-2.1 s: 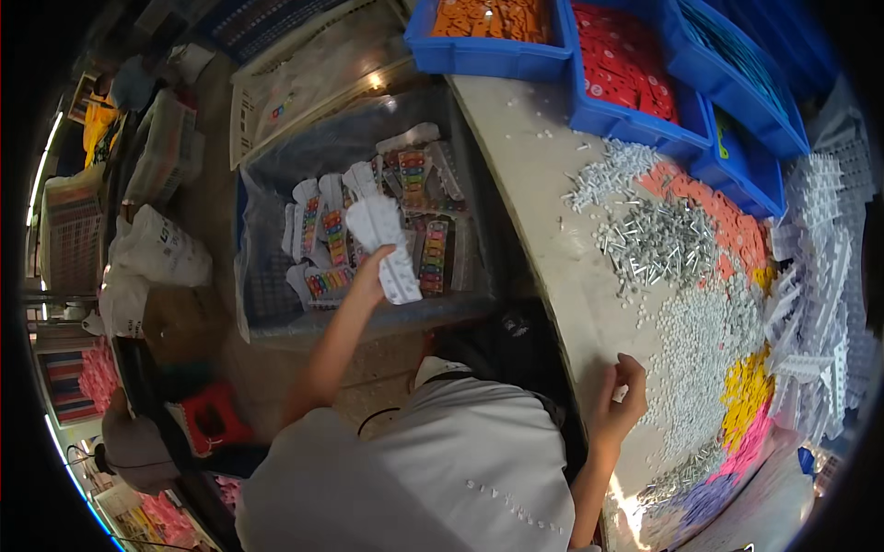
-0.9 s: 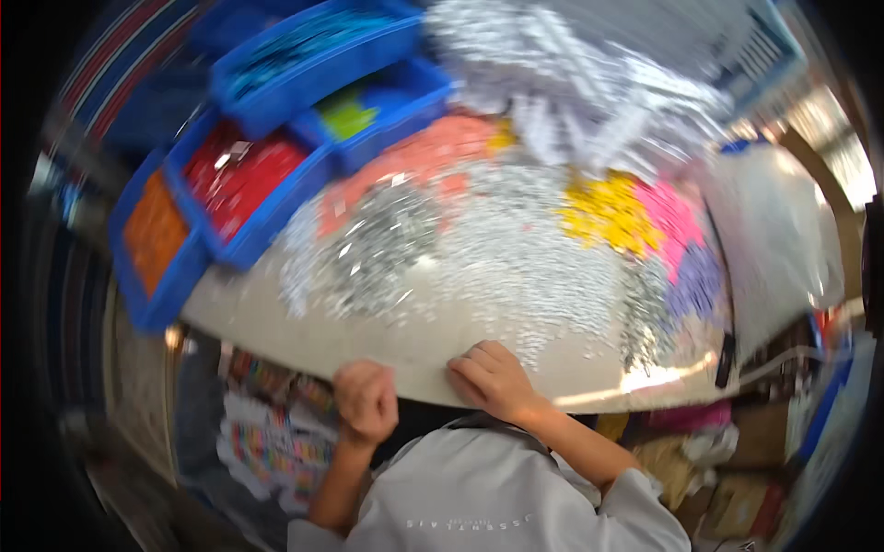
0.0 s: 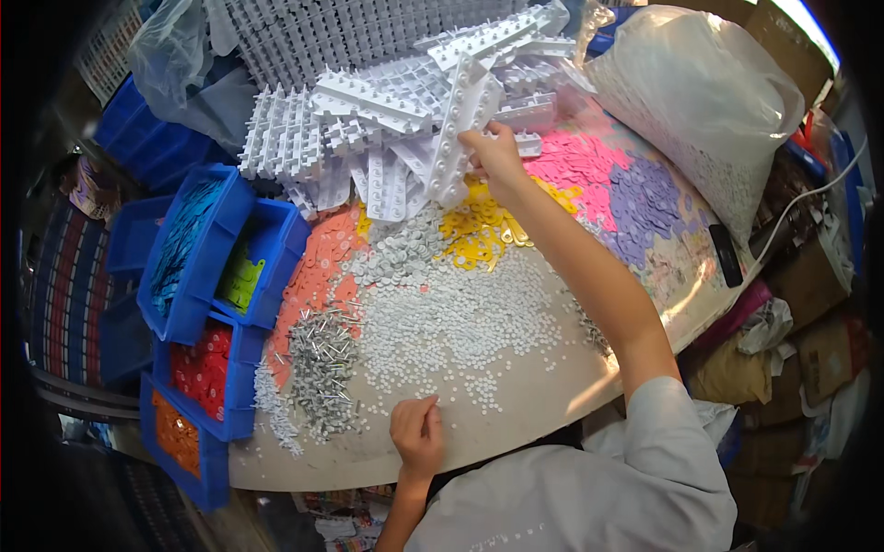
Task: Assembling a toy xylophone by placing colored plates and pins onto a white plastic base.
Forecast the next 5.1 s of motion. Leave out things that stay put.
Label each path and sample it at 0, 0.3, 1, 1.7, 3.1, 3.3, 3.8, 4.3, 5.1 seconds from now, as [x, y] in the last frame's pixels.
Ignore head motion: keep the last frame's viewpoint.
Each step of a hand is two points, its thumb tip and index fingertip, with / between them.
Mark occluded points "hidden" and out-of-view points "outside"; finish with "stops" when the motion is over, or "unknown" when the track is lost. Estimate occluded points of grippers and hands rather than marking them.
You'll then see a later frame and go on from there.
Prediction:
white plastic xylophone base: [463, 127] [449, 351] [464, 380] [450, 381] stops
left hand: [434, 408]/[434, 400] [435, 430]/[387, 400] [492, 422]/[466, 384] [367, 388]/[359, 379] [387, 354]/[381, 344] [406, 339]/[399, 333] [437, 335]/[427, 329] [421, 360]/[412, 355] [373, 406]/[368, 403]
right hand: [455, 133]/[476, 126] [459, 373]/[464, 318] [576, 261]/[571, 253] [574, 261]/[574, 256] [442, 325]/[436, 319] [442, 327]/[435, 322] [562, 286]/[555, 273] [578, 284]/[576, 275] [461, 352]/[457, 347]

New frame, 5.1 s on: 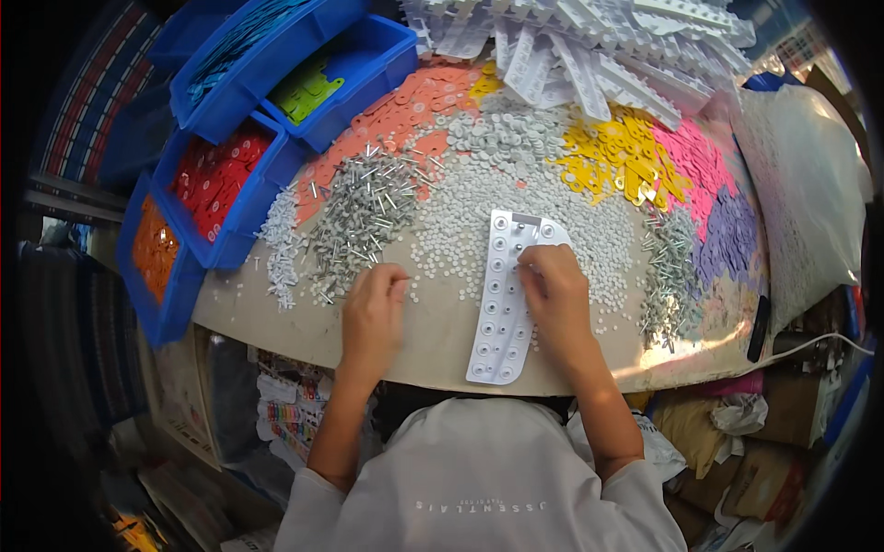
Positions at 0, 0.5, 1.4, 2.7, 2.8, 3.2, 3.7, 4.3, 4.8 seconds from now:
left hand: [401, 285]/[397, 280] [478, 289]/[471, 273] [514, 286]/[509, 282] [382, 291]/[388, 275] [413, 307]/[419, 291] [495, 325]/[493, 317] [502, 325]/[498, 321] [345, 298]/[340, 294] [359, 310]/[356, 299]
right hand: [526, 270]/[526, 263] [530, 273]/[531, 266] [626, 263]/[632, 244] [519, 317]/[518, 305] [516, 312]/[518, 300] [518, 319]/[510, 303] [649, 285]/[656, 271] [652, 286]/[655, 282] [627, 302]/[632, 300]

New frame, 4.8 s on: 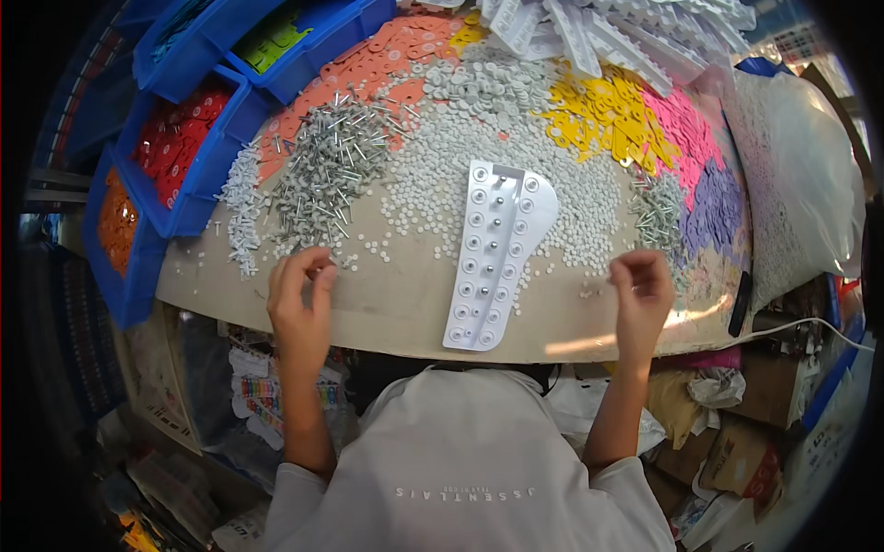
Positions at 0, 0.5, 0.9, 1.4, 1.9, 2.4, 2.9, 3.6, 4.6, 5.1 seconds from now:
left hand: [327, 273]/[324, 261] [441, 326]/[437, 313] [446, 329]/[443, 315] [466, 333]/[467, 322] [467, 355]/[472, 319] [461, 176]/[457, 165] [504, 129]/[504, 126] [475, 172]/[482, 160] [483, 185]/[478, 176] [439, 104]/[437, 99]
right hand: [615, 267]/[620, 265] [485, 318]/[499, 309] [483, 319]/[494, 306] [499, 298]/[500, 287] [543, 250]/[545, 237] [561, 158]/[564, 153] [535, 190]/[535, 182] [530, 188]/[539, 185] [537, 188]/[539, 181] [571, 173]/[574, 168]

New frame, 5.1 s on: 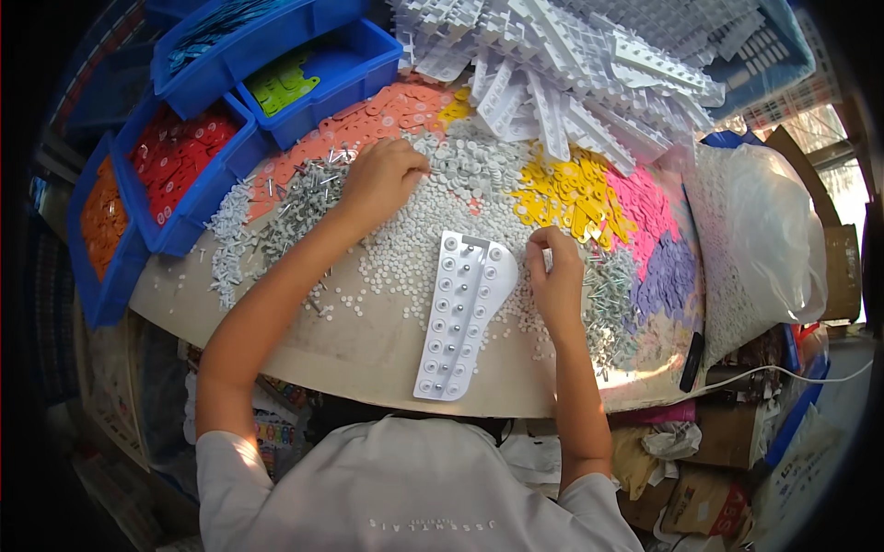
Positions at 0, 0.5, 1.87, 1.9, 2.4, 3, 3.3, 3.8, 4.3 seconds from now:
left hand: [421, 173]/[420, 168] [426, 180]/[422, 174] [440, 223]/[435, 217] [435, 206]/[430, 201] [444, 190]/[443, 186] [440, 233]/[440, 223] [442, 299]/[444, 292] [448, 286]/[445, 277] [447, 223]/[443, 216]
right hand: [533, 247]/[536, 242] [523, 210]/[527, 207] [492, 279]/[497, 273] [492, 278]/[497, 273] [535, 238]/[535, 233] [510, 203]/[515, 199] [508, 267]/[510, 255] [489, 296]/[493, 287] [494, 287]/[498, 280]

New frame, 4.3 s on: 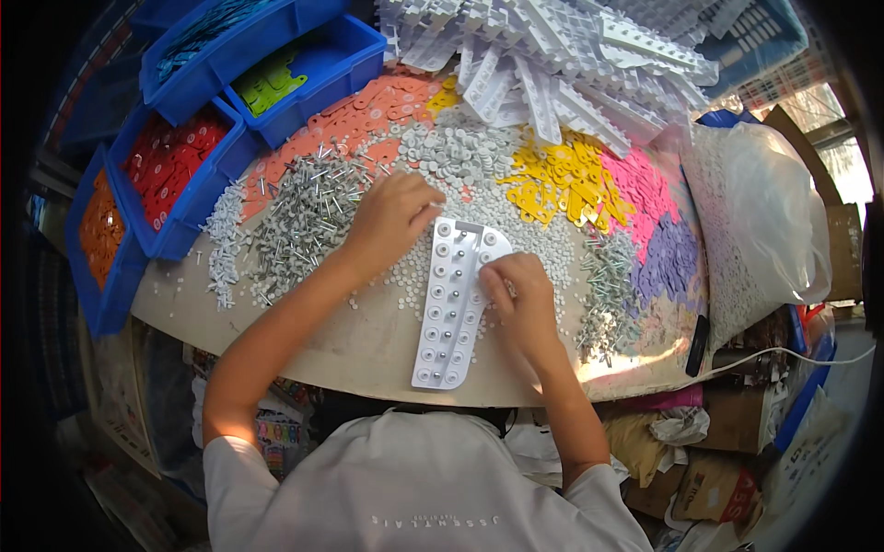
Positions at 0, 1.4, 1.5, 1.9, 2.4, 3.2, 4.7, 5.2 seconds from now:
left hand: [438, 213]/[435, 206] [439, 301]/[440, 293] [439, 299]/[440, 291] [435, 300]/[437, 291] [429, 184]/[431, 175] [441, 296]/[444, 288] [434, 182]/[435, 176] [446, 173]/[447, 166]
right hand: [490, 275]/[494, 267] [494, 292]/[492, 282] [482, 305]/[480, 295] [478, 301]/[483, 293] [524, 254]/[527, 248] [505, 200]/[513, 196] [500, 187]/[502, 183] [506, 192]/[509, 188]

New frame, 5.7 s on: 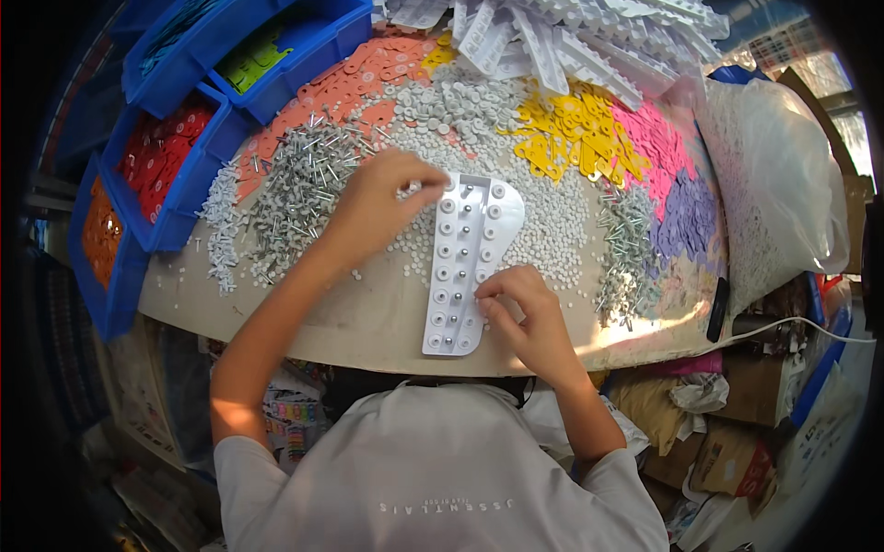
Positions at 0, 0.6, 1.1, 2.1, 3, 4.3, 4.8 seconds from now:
left hand: [433, 190]/[431, 179] [446, 302]/[444, 292] [437, 302]/[436, 296] [445, 133]/[446, 129] [449, 168]/[445, 156] [435, 316]/[431, 311] [418, 130]/[417, 126]
right hand: [488, 304]/[486, 297] [475, 306]/[481, 297] [473, 307]/[479, 297] [507, 146]/[508, 140] [478, 322]/[475, 317] [505, 268]/[511, 257] [510, 131]/[517, 126]

